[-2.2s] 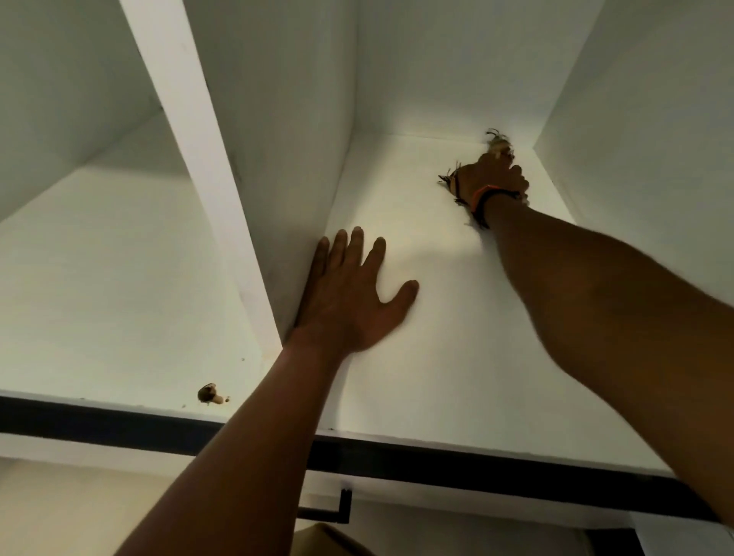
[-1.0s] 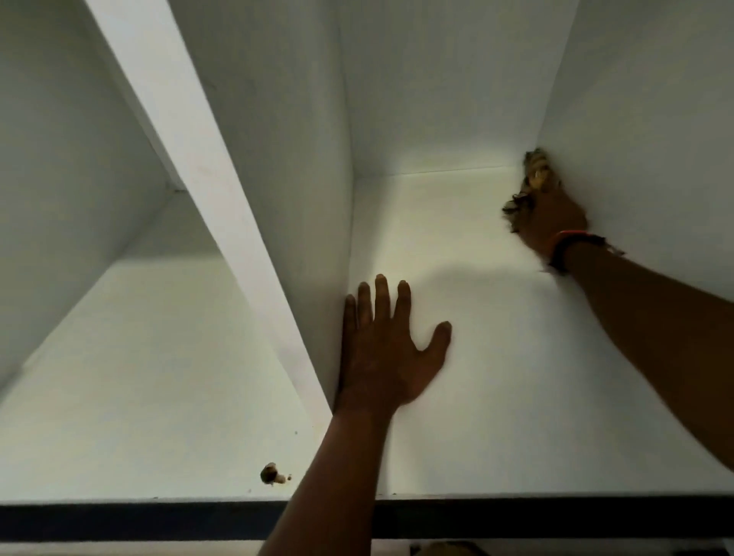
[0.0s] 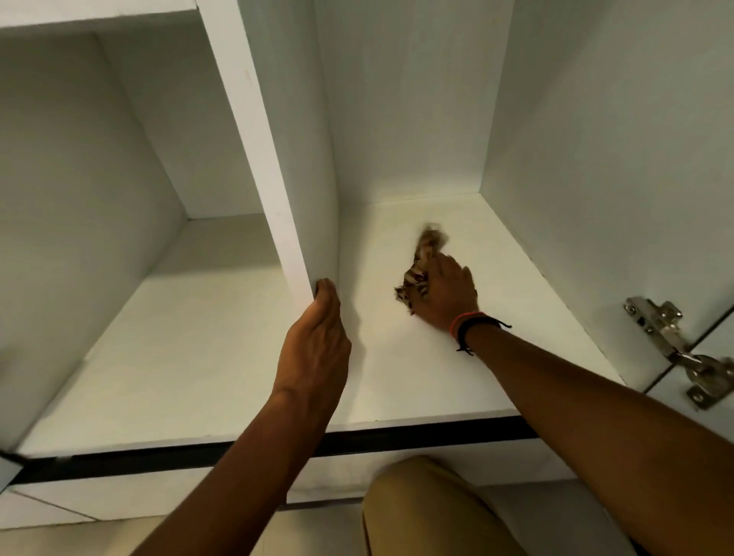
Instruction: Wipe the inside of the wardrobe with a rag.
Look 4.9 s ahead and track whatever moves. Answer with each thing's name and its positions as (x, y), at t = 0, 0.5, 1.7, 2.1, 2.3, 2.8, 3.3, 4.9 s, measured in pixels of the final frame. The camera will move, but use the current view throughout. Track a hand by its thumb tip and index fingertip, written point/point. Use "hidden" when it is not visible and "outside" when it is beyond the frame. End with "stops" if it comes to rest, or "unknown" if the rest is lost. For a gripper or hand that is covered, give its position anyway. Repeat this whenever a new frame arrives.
brown and black striped rag: (422, 264) (427, 322) (462, 229) (435, 225) (357, 255) (351, 314) (326, 42) (337, 176)
left hand: (337, 338)/(339, 296) (335, 341)/(338, 296) (410, 323)/(379, 291) (410, 327)/(380, 295) (414, 325)/(383, 299) (325, 360)/(350, 288) (203, 222)/(215, 71) outside
right hand: (409, 292)/(421, 271) (410, 362)/(415, 338) (437, 249)/(448, 237) (406, 240)/(426, 212) (360, 267)/(358, 253) (341, 308)/(328, 306) (304, 136)/(302, 105) (320, 125)/(314, 147)

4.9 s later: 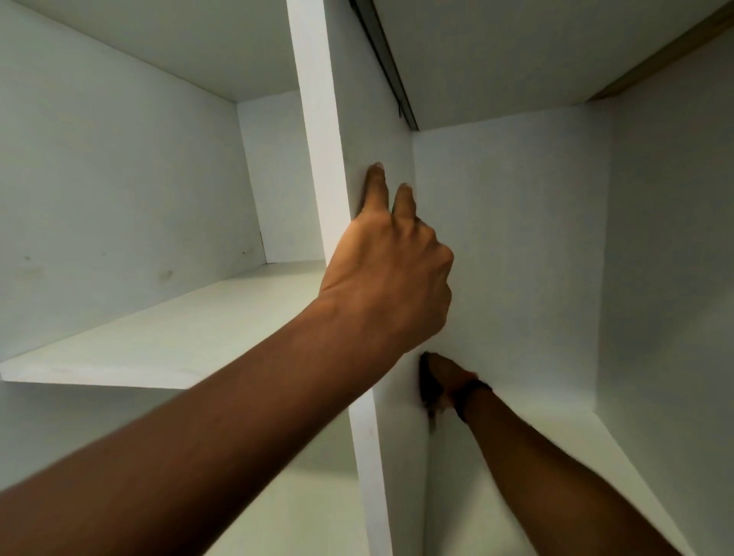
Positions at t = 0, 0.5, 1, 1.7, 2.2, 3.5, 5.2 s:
brown and black striped rag: (428, 386) (420, 292) (406, 112) (422, 420) outside outside hidden

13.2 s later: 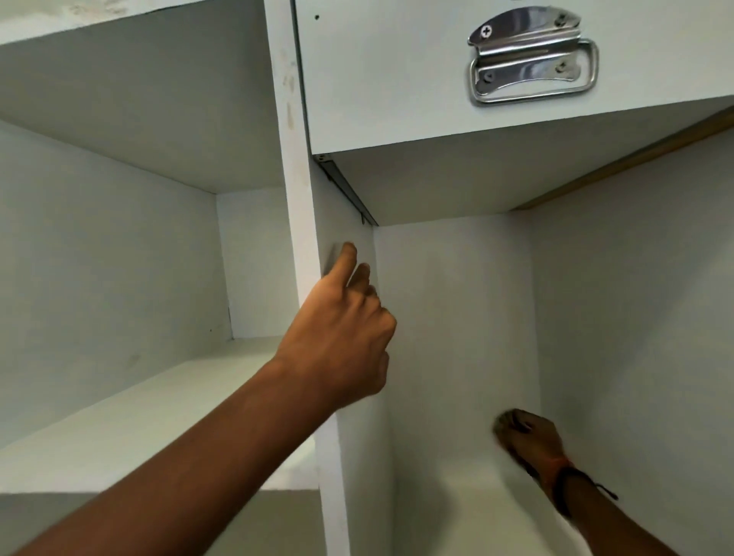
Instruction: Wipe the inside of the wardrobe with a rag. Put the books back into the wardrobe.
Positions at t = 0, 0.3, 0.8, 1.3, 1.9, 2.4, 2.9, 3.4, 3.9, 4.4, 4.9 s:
brown and black striped rag: (510, 430) (393, 471) (303, 549) (303, 541) (289, 33) outside hidden hidden hidden hidden hidden
left hand: (388, 336)/(359, 313) (355, 287)/(434, 224) (331, 270)/(301, 223) (329, 277)/(294, 242) outside/(17, 74) unknown
right hand: (500, 434)/(506, 436) (390, 434)/(394, 412) (276, 500)/(299, 463) (301, 520)/(309, 464) (289, 59)/(287, 58) outside unknown

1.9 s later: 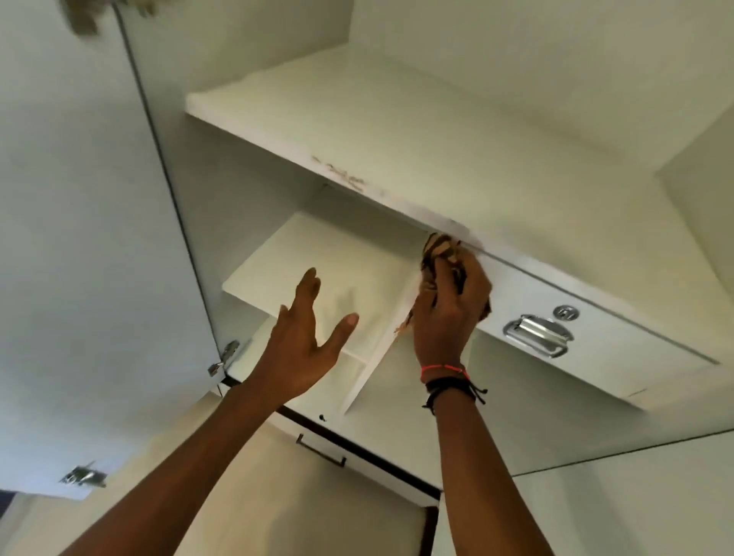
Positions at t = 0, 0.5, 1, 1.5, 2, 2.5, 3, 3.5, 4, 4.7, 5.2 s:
brown and black striped rag: (442, 264) (359, 175) (160, 522) outside outside outside outside outside stops
left hand: (356, 317)/(314, 264) (290, 382)/(246, 329) outside/(106, 536) outside outside outside outside unknown
right hand: (435, 271)/(436, 256) (357, 180)/(345, 146) (135, 488)/(139, 453) outside outside outside outside outside unknown

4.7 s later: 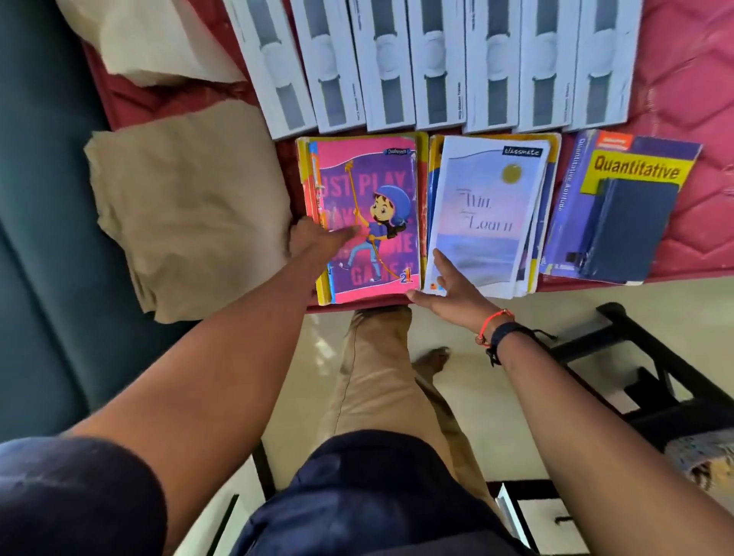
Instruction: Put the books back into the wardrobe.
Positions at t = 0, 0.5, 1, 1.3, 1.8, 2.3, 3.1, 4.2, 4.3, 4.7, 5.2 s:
stack of books with pink cartoon cover: (365, 218) (401, 242) (443, 294) (481, 396) outside outside outside outside outside outside hidden
left hand: (369, 217)/(329, 227) (399, 257)/(394, 246) (420, 285)/(420, 273) (454, 387)/(441, 352) outside outside outside outside outside outside outside
right hand: (411, 291)/(432, 249) (426, 237)/(422, 239) (483, 319)/(468, 299) (517, 423)/(519, 393) outside outside outside outside outside outside outside

